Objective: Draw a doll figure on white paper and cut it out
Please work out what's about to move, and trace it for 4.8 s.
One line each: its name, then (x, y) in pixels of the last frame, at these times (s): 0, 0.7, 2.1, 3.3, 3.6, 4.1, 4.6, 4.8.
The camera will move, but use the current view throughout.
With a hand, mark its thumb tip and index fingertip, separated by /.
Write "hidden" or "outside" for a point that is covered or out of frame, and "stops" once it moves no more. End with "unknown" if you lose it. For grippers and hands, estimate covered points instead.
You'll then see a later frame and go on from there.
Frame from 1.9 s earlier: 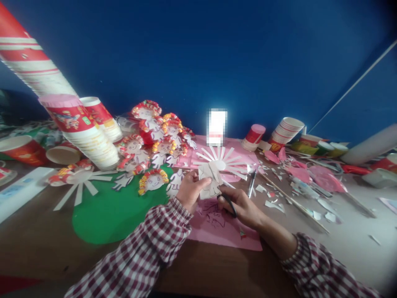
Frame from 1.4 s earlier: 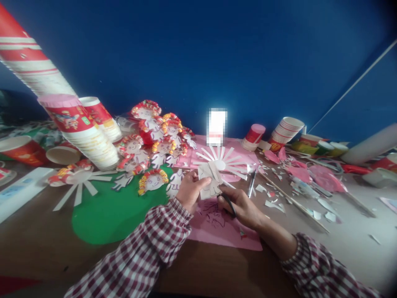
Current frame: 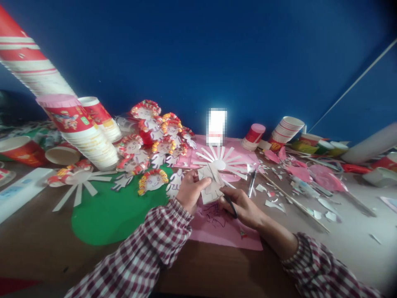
left hand: (214, 177)/(208, 175) (215, 179)/(211, 178) (216, 179)/(211, 177) (207, 172)/(204, 168) (208, 172)/(206, 169) (210, 174)/(208, 171) (214, 178)/(209, 173) (216, 180)/(211, 177)
right hand: (217, 203)/(221, 205) (217, 202)/(222, 206) (220, 202)/(224, 206) (221, 203)/(221, 205) (221, 202)/(217, 202) (220, 205)/(219, 205) (222, 201)/(219, 199) (224, 201)/(218, 196)

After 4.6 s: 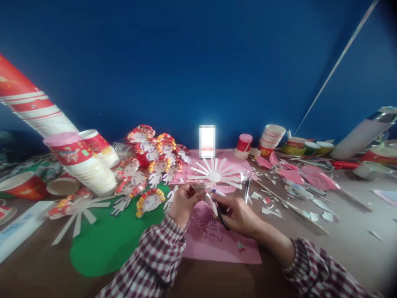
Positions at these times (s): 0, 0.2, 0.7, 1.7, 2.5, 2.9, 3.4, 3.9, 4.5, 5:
red and white paper cup piece with doll drawing: (209, 200) (209, 201) (209, 202) (208, 201) (206, 195) (206, 193) (206, 192) stops
left hand: (206, 192)/(202, 187) (209, 193)/(205, 191) (209, 194)/(203, 189) (212, 197)/(207, 195) (211, 199)/(207, 192) (211, 198)/(208, 193) (213, 195)/(208, 192) (210, 194)/(205, 189) stops
right hand: (217, 214)/(215, 212) (220, 213)/(213, 209) (220, 212)/(212, 204) (219, 212)/(216, 208) (219, 209)/(213, 201) (219, 209)/(214, 203) (219, 209)/(214, 203) (220, 209)/(214, 202) (220, 210)/(215, 206) (220, 210)/(213, 204)

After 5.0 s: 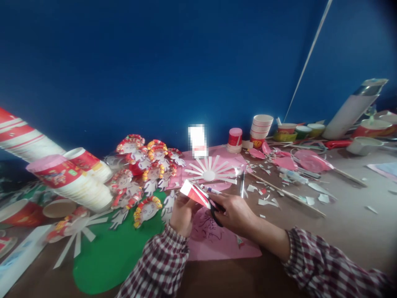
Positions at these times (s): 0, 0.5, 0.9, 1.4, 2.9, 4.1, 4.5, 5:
red and white paper cup piece with doll drawing: (195, 194) (195, 193) (197, 192) (200, 193) (205, 189) (209, 211) (209, 205) (205, 203)
black-handled scissors: (212, 208) (211, 208) (211, 207) (211, 205) (222, 187) (220, 192) stops
right hand: (215, 209)/(208, 203) (215, 209)/(207, 203) (214, 209)/(207, 203) (213, 208)/(207, 204) (216, 189)/(215, 185) (212, 200)/(210, 189) (214, 198)/(213, 185) (212, 201)/(212, 186)

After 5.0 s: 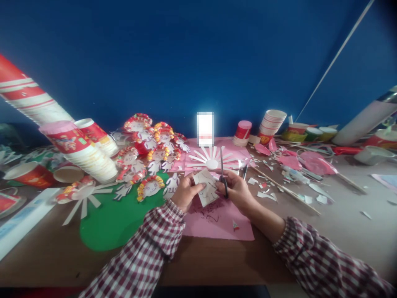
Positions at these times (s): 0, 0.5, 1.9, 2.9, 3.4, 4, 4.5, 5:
red and white paper cup piece with doll drawing: (207, 187) (208, 189) (212, 203) (202, 179) (200, 178) (203, 177) (207, 176) (208, 177)
black-handled scissors: (223, 177) (224, 177) (218, 181) (218, 182) (211, 196) (210, 192) stops
left hand: (208, 183)/(206, 176) (208, 184)/(206, 174) (210, 191)/(212, 182) (196, 176)/(194, 169) (196, 175)/(194, 173) (197, 174)/(193, 171) (199, 176)/(195, 171) (201, 177)/(195, 168)
right hand: (214, 185)/(215, 172) (215, 185)/(215, 171) (215, 188)/(213, 171) (212, 190)/(211, 177) (206, 204)/(203, 200) (207, 199)/(206, 203) (207, 198)/(208, 194) (208, 195)/(204, 192)

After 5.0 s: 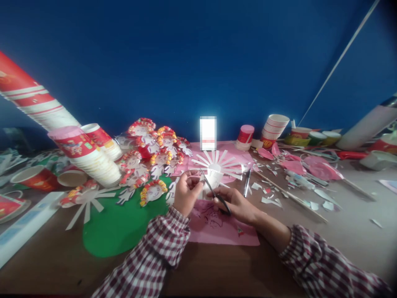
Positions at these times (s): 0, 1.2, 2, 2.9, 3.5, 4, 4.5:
red and white paper cup piece with doll drawing: (212, 182) (209, 185) (208, 188) (207, 190) stops

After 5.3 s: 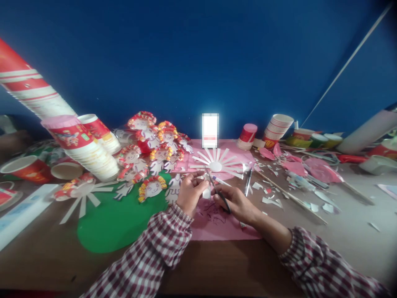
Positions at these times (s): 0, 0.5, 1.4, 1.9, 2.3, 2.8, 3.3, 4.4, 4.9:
red and white paper cup piece with doll drawing: (207, 189) (207, 192) (206, 192) (206, 194) (206, 196) (206, 199) (205, 199) (212, 193) (223, 171)
black-handled scissors: (218, 192) (219, 192) (220, 194) (220, 195) (222, 195) (223, 197) (223, 197) (232, 184) (241, 177)
left hand: (209, 181)/(204, 173) (209, 181)/(203, 173) (209, 182)/(203, 173) (210, 184)/(204, 174) (210, 186)/(205, 174) (209, 188)/(203, 174) (208, 189)/(202, 174) (212, 187)/(209, 171) (217, 169)/(213, 169)
right hand: (212, 198)/(212, 198) (214, 198)/(213, 199) (215, 199)/(214, 200) (215, 201)/(214, 200) (217, 202)/(214, 199) (219, 204)/(217, 203) (218, 205)/(218, 205) (227, 190)/(222, 177) (234, 176)/(233, 169)

